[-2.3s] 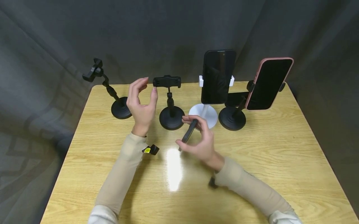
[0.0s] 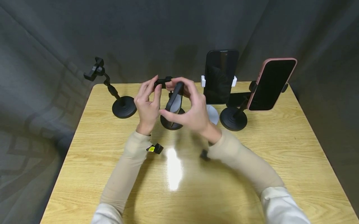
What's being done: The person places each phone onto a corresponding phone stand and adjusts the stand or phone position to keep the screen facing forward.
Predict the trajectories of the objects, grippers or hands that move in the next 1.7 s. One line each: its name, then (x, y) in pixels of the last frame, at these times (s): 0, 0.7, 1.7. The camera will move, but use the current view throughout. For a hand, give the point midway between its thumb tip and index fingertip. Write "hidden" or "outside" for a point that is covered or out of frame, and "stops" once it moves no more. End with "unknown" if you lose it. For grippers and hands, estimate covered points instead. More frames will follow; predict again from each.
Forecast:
black smartphone: (176, 100) (171, 88) (171, 85)
right hand: (168, 95) (164, 80) (164, 69)

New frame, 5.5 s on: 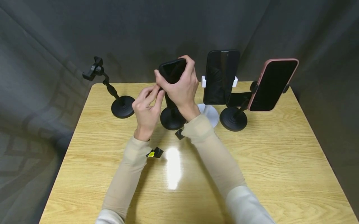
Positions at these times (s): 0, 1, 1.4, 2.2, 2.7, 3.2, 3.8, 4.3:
left hand: (162, 87) (161, 82) (162, 81) (160, 80) (159, 79) (160, 77) (160, 78) (158, 79)
right hand: (170, 63) (173, 66) (178, 66) (186, 78) (184, 77) (184, 75) (184, 75) (180, 81)

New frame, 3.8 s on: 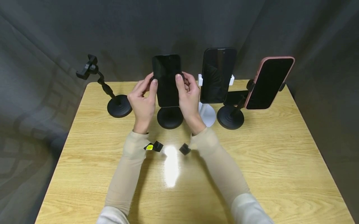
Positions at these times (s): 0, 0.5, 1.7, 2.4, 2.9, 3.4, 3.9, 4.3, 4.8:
left hand: (156, 76) (154, 78) (157, 108) (160, 122) (160, 126) (151, 126) (128, 120) (114, 113) (113, 110)
right hand: (180, 73) (176, 80) (172, 120) (176, 128) (180, 131) (185, 132) (187, 134) stops

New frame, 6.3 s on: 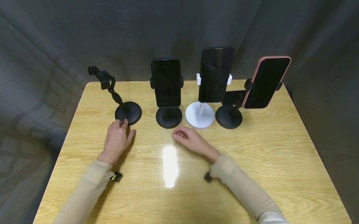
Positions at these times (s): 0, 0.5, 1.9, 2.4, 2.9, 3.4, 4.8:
black jointed phone stand with round base: (117, 98) (118, 99) (127, 104) (131, 105) (133, 105) stops
left hand: (131, 125) (124, 118) (135, 125) (140, 125) (141, 125) stops
right hand: (174, 137) (176, 136) (208, 133) (220, 132) (233, 128) (241, 121) (246, 106)

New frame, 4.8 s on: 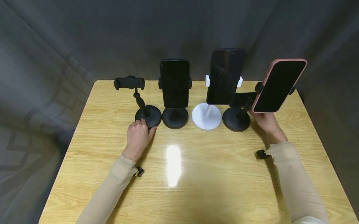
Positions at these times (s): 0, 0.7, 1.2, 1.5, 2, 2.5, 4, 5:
smartphone in black case: (243, 100) (243, 100) (246, 103) (251, 107) (252, 106) hidden (255, 134) (219, 137)
left hand: (149, 125) (160, 130) (165, 136) (166, 137) (166, 136) (168, 137) (172, 139) (183, 145)

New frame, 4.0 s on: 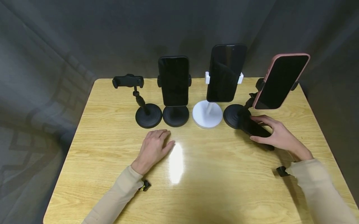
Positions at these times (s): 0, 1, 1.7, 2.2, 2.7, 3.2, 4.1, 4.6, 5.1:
smartphone in black case: (256, 132) (220, 135) (204, 136) (202, 134) (204, 132) (202, 131) (198, 136) stops
left hand: (173, 138) (184, 143) (189, 145) (189, 144) (187, 144) (189, 142) (190, 139) stops
right hand: (255, 129) (221, 135) (207, 134) (206, 128) (211, 124) (211, 124) (205, 126) stops

